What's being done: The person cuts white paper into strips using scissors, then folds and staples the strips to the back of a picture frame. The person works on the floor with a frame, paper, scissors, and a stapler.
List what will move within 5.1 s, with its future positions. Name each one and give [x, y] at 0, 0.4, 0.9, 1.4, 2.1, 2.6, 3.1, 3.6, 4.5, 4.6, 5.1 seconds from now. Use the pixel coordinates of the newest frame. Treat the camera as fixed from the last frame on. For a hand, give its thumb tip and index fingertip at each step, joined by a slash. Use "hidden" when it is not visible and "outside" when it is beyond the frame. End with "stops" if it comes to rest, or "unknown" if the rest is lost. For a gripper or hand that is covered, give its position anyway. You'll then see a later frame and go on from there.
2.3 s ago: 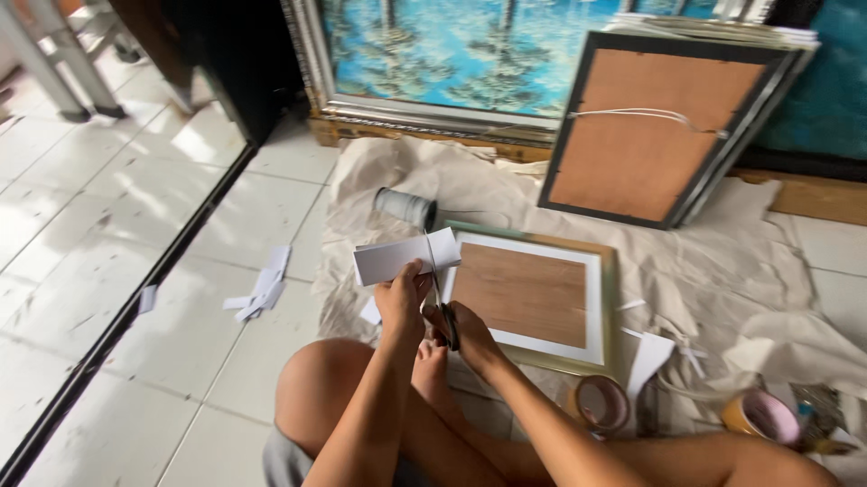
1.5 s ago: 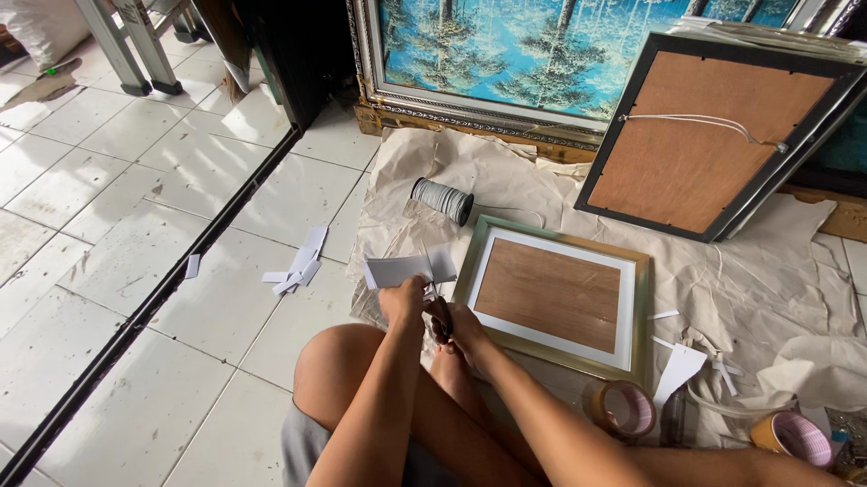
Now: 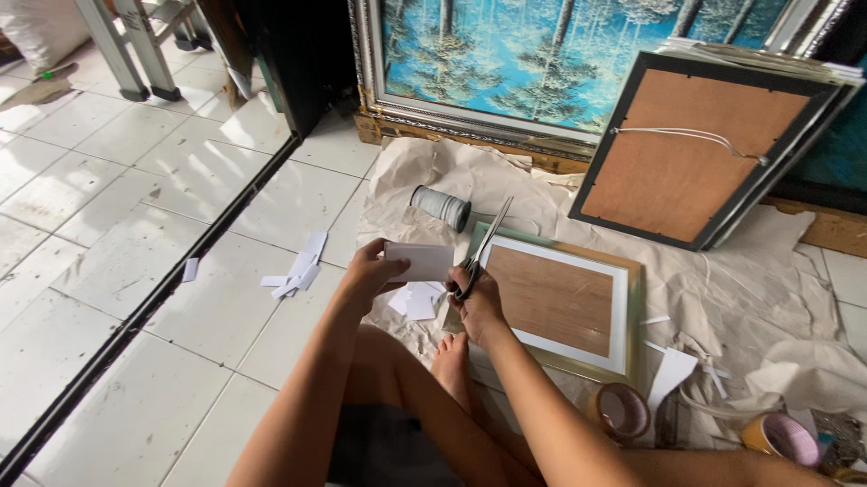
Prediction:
black-handled scissors: [477, 258] [472, 254] [487, 243] [458, 257] [426, 288] [425, 291] [430, 292] [444, 303] [520, 298] [555, 301] [660, 343]
white paper strip: [417, 262] [428, 282] [435, 255] [417, 243] [408, 244] [411, 248] [420, 259] [445, 277] [275, 246] [263, 286] [263, 286]
left hand: [410, 262]/[400, 251] [424, 297]/[415, 275] [426, 277]/[408, 253] [402, 245]/[396, 244] [393, 246]/[387, 244] [397, 250]/[389, 246] [409, 264]/[373, 248] [436, 264]/[436, 256] [306, 236]/[303, 245] [317, 261]/[315, 264] [515, 350]/[531, 334]
right hand: [447, 269]/[456, 270] [442, 261]/[455, 263] [457, 240]/[468, 244] [430, 253]/[444, 260] [399, 288]/[414, 304] [406, 300]/[420, 318] [421, 300]/[434, 312] [449, 311]/[455, 306] [512, 315]/[530, 318] [544, 323]/[566, 319] [635, 358]/[650, 366]

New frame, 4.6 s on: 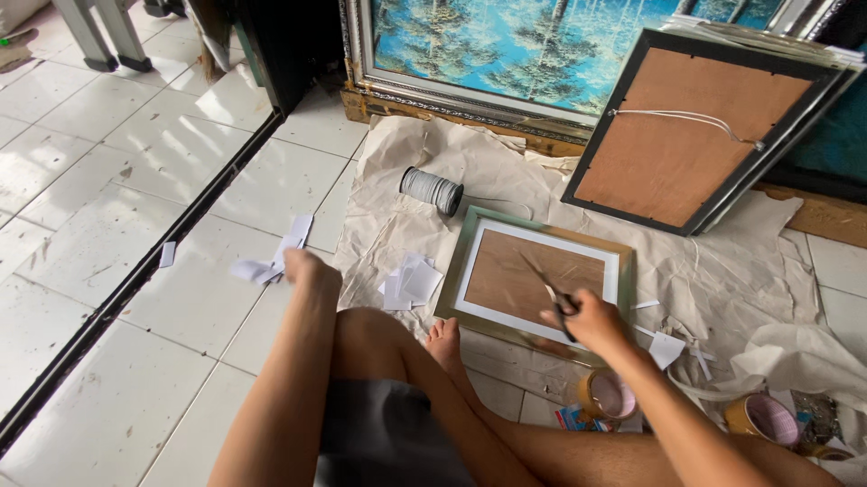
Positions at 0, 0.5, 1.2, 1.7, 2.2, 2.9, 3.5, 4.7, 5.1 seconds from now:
black-handled scissors: [555, 294] [658, 334] [683, 346] [670, 370] [660, 362] outside outside hidden hidden
left hand: [309, 252]/[306, 255] [513, 343]/[529, 326] [615, 395]/[624, 376] [562, 389]/[554, 370] [536, 360]/[537, 353] outside outside [466, 302]/[472, 282] [466, 274]/[447, 274]
right hand: [544, 316]/[566, 312] [632, 350]/[647, 357] [675, 342]/[679, 353] [655, 387]/[668, 381] [657, 371]/[648, 365] outside outside [635, 313]/[645, 308] [631, 319]/[635, 332]

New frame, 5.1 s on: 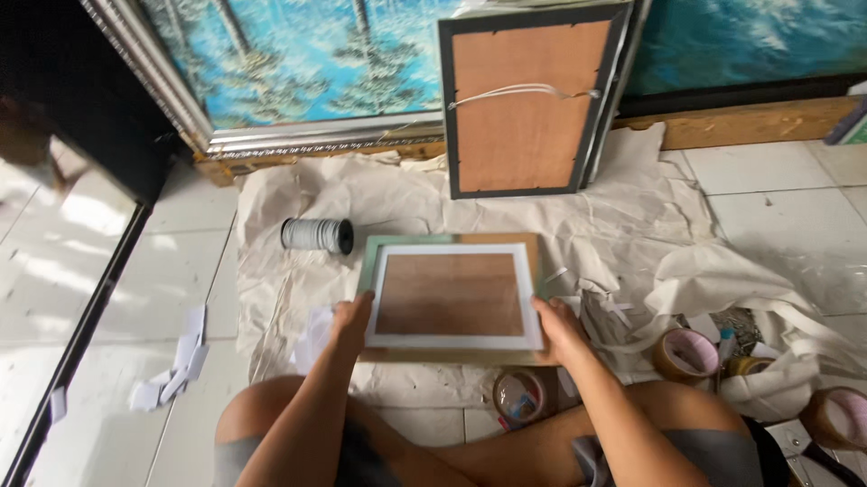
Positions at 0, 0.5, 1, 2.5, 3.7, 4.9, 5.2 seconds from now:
gold picture frame: [450, 296] [481, 237] [496, 228] [431, 288] [435, 307] [441, 299] [425, 301]
pile of white paper squares: [313, 338] [313, 338] [424, 330] [489, 377] stops
small folded white paper piece: hidden hidden hidden [486, 354] [563, 277] [559, 264] [565, 259]
left hand: [370, 304]/[354, 310] [335, 285]/[303, 284] [439, 339]/[415, 311] [525, 272]/[488, 252] [564, 294]/[534, 278] [569, 277]/[568, 259] [566, 273]/[561, 253]
right hand: [526, 297]/[540, 305] [568, 249]/[565, 259] [580, 252]/[582, 276] [497, 381]/[497, 346] [565, 290]/[594, 258] [567, 280]/[600, 273] [732, 330]/[727, 333]

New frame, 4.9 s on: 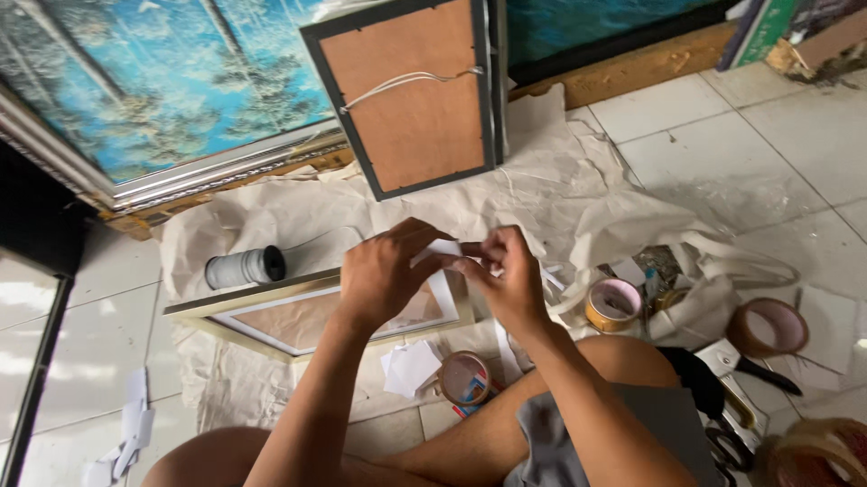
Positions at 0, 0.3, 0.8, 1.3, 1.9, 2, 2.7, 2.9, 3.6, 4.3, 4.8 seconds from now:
gold picture frame: [325, 311] [315, 317] [309, 344] [323, 393] [325, 393] [325, 393] [323, 393] [323, 393] [325, 394] [317, 377] [317, 377]
small metal stapler with blue tip: hidden hidden [658, 256] [490, 359] [462, 400] [462, 400] [460, 401] [454, 404] [477, 371] [392, 325] [359, 329]
small folded white paper piece: [442, 249] [447, 242] [464, 291] [451, 423] [446, 441] [445, 442] [447, 438] [446, 442] [443, 454] [341, 366] [328, 380]
left hand: [447, 259]/[445, 242] [450, 256]/[443, 237] [460, 305]/[453, 287] [423, 413]/[444, 399] [417, 425]/[433, 419] [416, 425]/[431, 421] [426, 434]/[428, 434] [418, 433]/[427, 438] [426, 462]/[430, 443] [383, 371]/[356, 353] [362, 363]/[363, 362]
right hand: [458, 261]/[488, 248] [640, 271]/[639, 274] [640, 264]/[649, 277] [493, 380]/[486, 350] [462, 440]/[451, 378] [466, 436]/[453, 376] [463, 415]/[451, 380] [459, 412]/[438, 377] [493, 409]/[456, 358] [400, 324]/[399, 287] [373, 311]/[376, 301]

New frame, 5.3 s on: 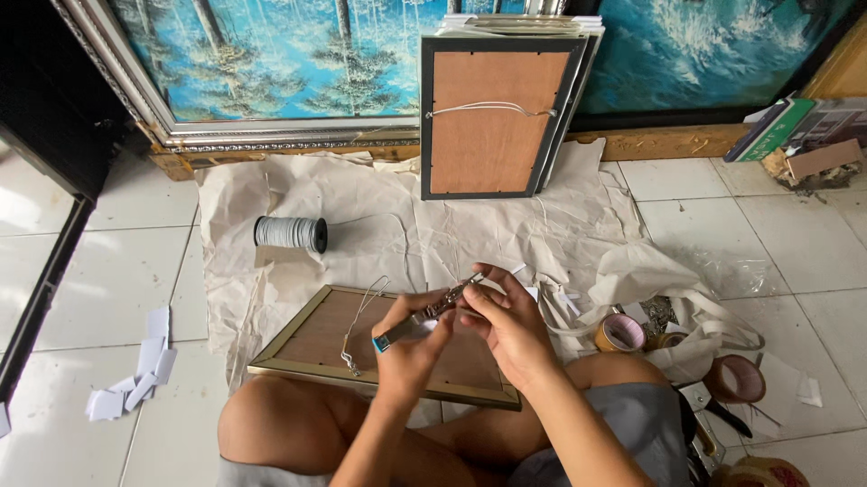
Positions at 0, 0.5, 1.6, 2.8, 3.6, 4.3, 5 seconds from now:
small metal stapler with blue tip: [428, 313] [452, 343] [459, 348] [464, 320] [471, 339] [463, 333] [469, 346]
left hand: [452, 312]/[443, 295] [465, 316]/[461, 306] [466, 318]/[463, 316] [451, 326]/[460, 301] [466, 340]/[475, 318] [471, 322]/[468, 320] [479, 334]/[475, 330]
right hand: [469, 291]/[473, 269] [476, 290]/[473, 279] [496, 281]/[473, 287] [413, 437]/[471, 421] [464, 384]/[506, 380] [476, 405]/[517, 401] [498, 378]/[540, 381]

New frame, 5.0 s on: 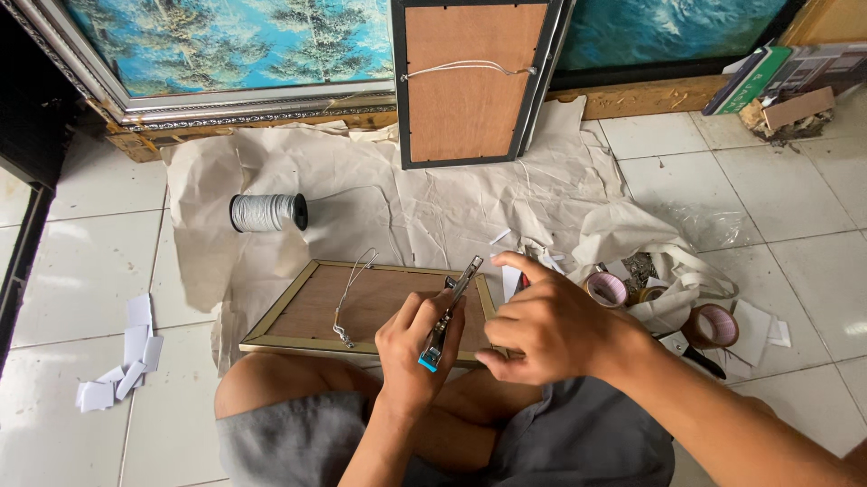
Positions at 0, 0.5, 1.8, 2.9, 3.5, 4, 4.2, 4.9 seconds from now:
small metal stapler with blue tip: [448, 315] [463, 319] [473, 318] [479, 313] [481, 316] [483, 317] [485, 317] [489, 324]
left hand: [458, 303]/[454, 299] [468, 304]/[465, 298] [477, 300]/[475, 294] [482, 303]/[484, 295] [486, 306]/[484, 294] [489, 303]/[484, 297] [490, 302]/[487, 297] [497, 309]/[493, 297]
right hand: [478, 345]/[519, 345] [482, 366]/[514, 344] [488, 341]/[523, 339] [488, 348]/[518, 345] [486, 356]/[514, 348] [497, 359]/[535, 359] [486, 363]/[530, 361] [510, 282]/[560, 319]

